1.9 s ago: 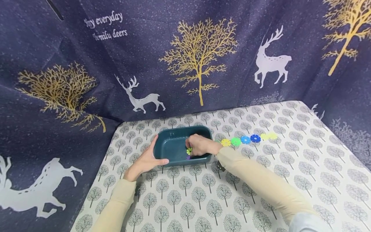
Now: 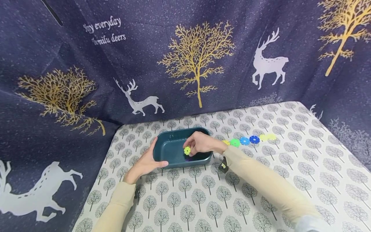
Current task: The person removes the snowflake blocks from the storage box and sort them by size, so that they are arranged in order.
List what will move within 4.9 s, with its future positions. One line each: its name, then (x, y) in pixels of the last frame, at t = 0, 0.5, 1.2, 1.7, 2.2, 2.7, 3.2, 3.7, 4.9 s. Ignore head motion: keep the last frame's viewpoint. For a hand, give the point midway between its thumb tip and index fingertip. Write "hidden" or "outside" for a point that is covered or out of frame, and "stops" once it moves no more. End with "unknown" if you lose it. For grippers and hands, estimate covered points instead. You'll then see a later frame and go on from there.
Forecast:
yellow-green snowflake block: (187, 151) (194, 145) (221, 138) (252, 133) (277, 131) (280, 132) stops
right hand: (186, 153) (192, 147) (220, 140) (250, 133) (275, 131) (278, 133) (279, 134) (273, 127) (195, 151)

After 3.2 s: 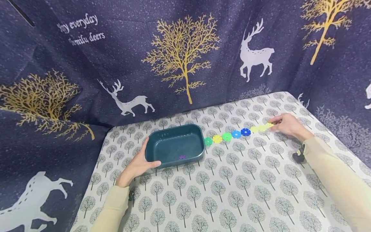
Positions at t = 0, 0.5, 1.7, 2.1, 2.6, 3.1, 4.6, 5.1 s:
purple snowflake block: (182, 157) (182, 157) (182, 157) (182, 157) (182, 156) hidden (184, 145) (204, 135)
right hand: (269, 126) (263, 119) (187, 148) (184, 154) (183, 157) unknown

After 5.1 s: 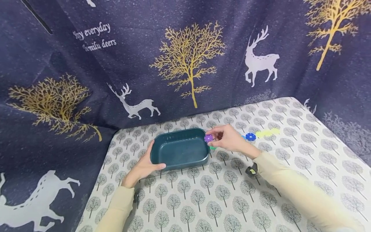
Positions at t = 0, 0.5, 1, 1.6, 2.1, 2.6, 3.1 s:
purple snowflake block: (209, 138) (241, 130) (275, 121) (285, 127) (283, 128) (283, 128) hidden
right hand: (207, 141) (239, 131) (273, 123) (283, 128) (282, 128) (282, 127) (275, 125)

